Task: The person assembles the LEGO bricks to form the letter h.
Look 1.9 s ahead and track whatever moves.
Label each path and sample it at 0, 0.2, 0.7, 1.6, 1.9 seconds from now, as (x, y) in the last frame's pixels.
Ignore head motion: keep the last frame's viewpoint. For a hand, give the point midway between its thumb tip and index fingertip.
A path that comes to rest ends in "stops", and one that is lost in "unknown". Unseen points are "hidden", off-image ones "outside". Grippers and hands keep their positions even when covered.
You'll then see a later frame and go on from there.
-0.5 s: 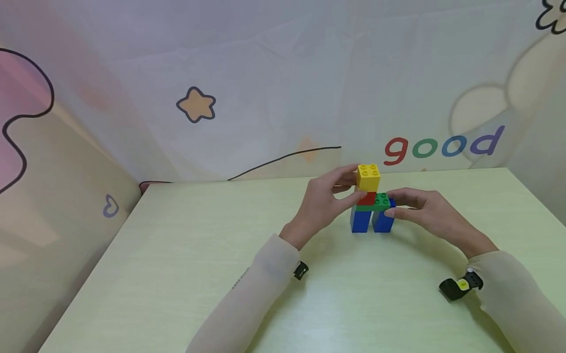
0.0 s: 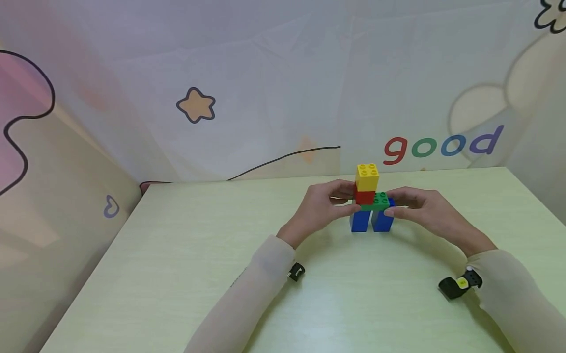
assembled multicolored LEGO letter h: (370, 204) (369, 204) (369, 204) (365, 201) (359, 197)

